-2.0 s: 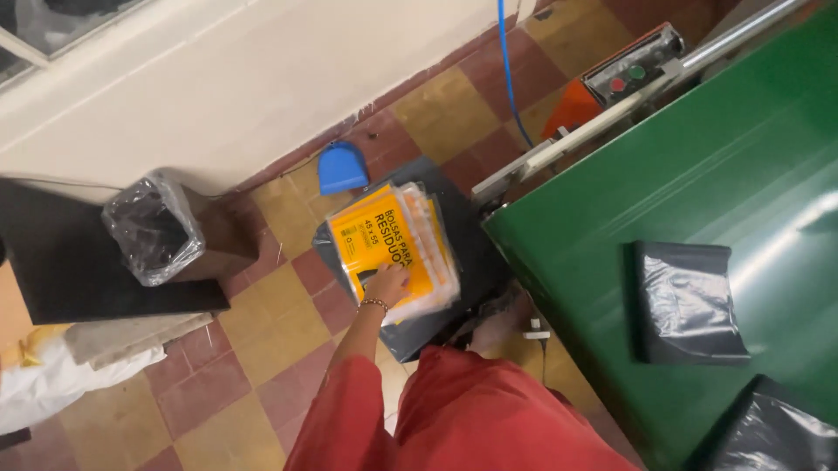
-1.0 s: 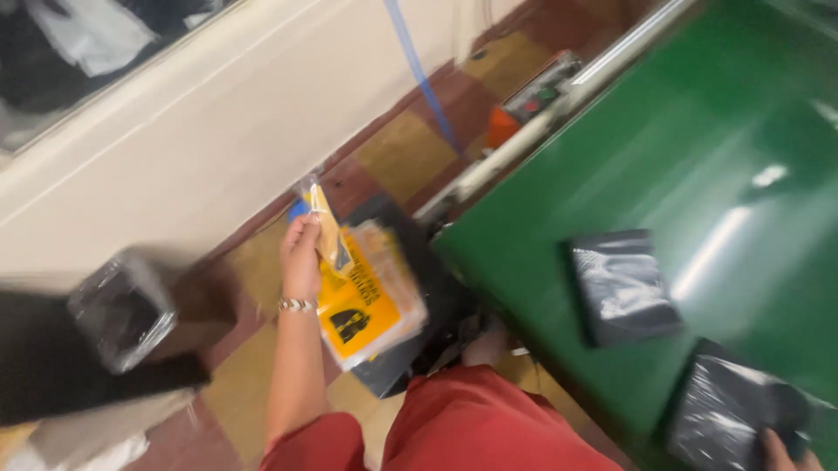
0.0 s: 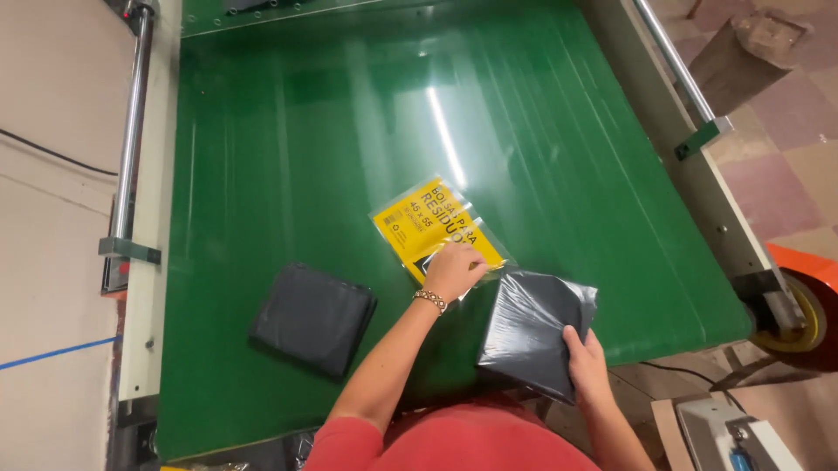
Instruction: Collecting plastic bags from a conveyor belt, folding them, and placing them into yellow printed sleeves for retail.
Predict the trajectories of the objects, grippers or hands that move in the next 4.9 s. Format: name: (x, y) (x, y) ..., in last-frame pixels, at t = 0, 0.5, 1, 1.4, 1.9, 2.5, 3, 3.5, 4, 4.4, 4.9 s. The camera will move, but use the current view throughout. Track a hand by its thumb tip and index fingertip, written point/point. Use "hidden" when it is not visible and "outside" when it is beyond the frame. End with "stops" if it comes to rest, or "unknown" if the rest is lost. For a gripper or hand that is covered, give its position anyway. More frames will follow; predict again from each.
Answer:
folded black plastic bags: (537, 332) (471, 337) (475, 342) (472, 338) (472, 338) (482, 366) (477, 353) (428, 269) hidden hidden hidden
folded black plastic bags: (314, 319) (314, 319) (314, 319) (314, 319) (314, 319) (314, 319) (314, 319) (314, 319) (334, 308) (327, 352) (356, 335)
yellow printed sleeve: (436, 235) (432, 233) (443, 235) (445, 235) (436, 260) (465, 289) (481, 359) (425, 260) (458, 288) stops
left hand: (487, 263)/(479, 272) (495, 269)/(490, 270) (470, 287)/(464, 286) (410, 297)/(408, 305) (414, 331)/(414, 341) (427, 362)/(424, 369) (405, 362)/(403, 383) (408, 334)/(410, 349) (292, 289)/(282, 279) (224, 426)/(210, 423) outside
right hand: (569, 327)/(563, 324) (489, 310)/(484, 294) (499, 294)/(498, 295) (495, 274)/(495, 279) (507, 302)/(502, 295) (522, 344)/(524, 344) (543, 319)/(547, 328) (518, 226)/(521, 223) (452, 299)/(449, 292) (329, 341)/(342, 323) (353, 331)/(357, 321)

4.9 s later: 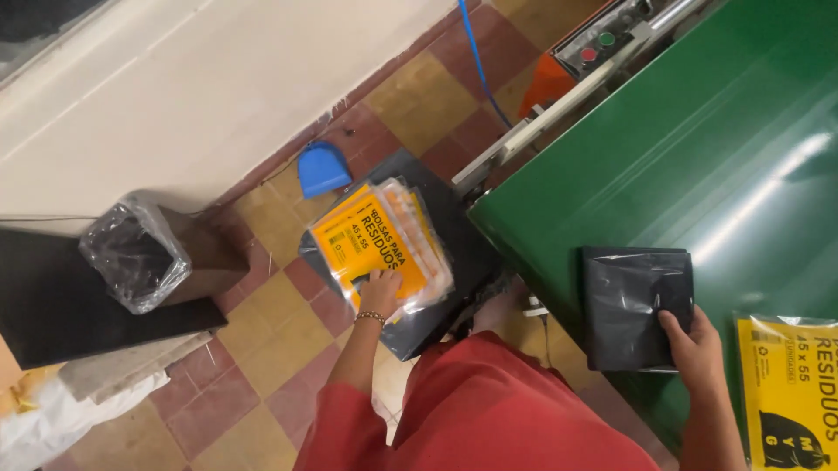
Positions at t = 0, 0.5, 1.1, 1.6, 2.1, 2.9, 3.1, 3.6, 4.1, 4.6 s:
folded black plastic bags: (638, 309) (638, 310) (635, 309) (654, 386) (660, 372) (606, 332) (605, 327) (621, 310) (622, 308) (616, 324)
yellow printed sleeve: (369, 251) (366, 250) (344, 169) (646, 226) (673, 228) (653, 218) (652, 215) (645, 211) stops
left hand: (405, 299)/(400, 283) (401, 286)/(400, 292) (320, 185)/(327, 185) (663, 267)/(658, 266) (669, 290)/(667, 289) (699, 292)/(707, 299) (715, 288)/(717, 285) (610, 90)/(589, 58) (684, 194)/(681, 174) (699, 270)/(699, 266)
right hand: (665, 314)/(666, 308) (666, 315)/(667, 311) (663, 315)/(664, 310) (688, 396)/(690, 380) (695, 403)/(702, 391) (646, 336)/(647, 328) (645, 333)/(653, 318) (649, 326)/(657, 311) (650, 326)/(658, 315) (639, 326)/(655, 307)

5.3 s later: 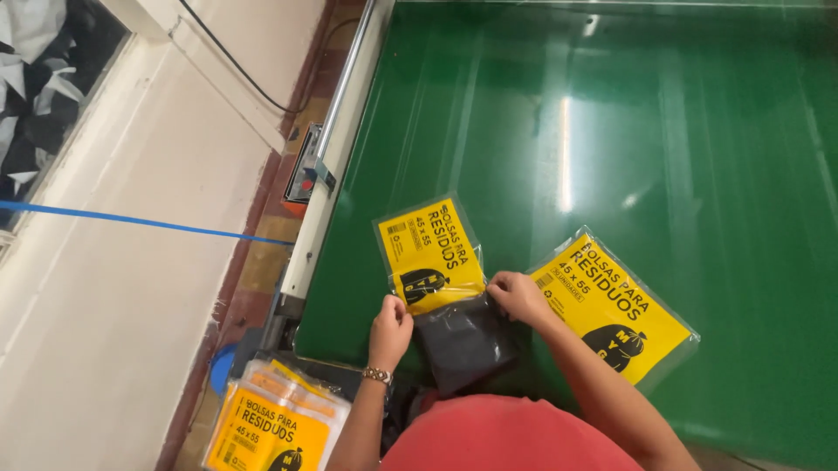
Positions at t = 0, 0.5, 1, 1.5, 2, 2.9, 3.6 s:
folded black plastic bags: (463, 343) (483, 375) hidden hidden hidden hidden hidden
yellow printed sleeve: (431, 255) (471, 316) (527, 302) (452, 322) hidden hidden hidden
left hand: (406, 317)/(401, 313) (432, 376)/(425, 371) (475, 445)/(470, 445) outside outside outside (23, 454)/(22, 462)
right hand: (489, 289)/(489, 294) (537, 348)/(546, 362) (601, 283)/(610, 303) (430, 369)/(437, 367) outside (114, 429)/(126, 420) (144, 254)/(152, 256)

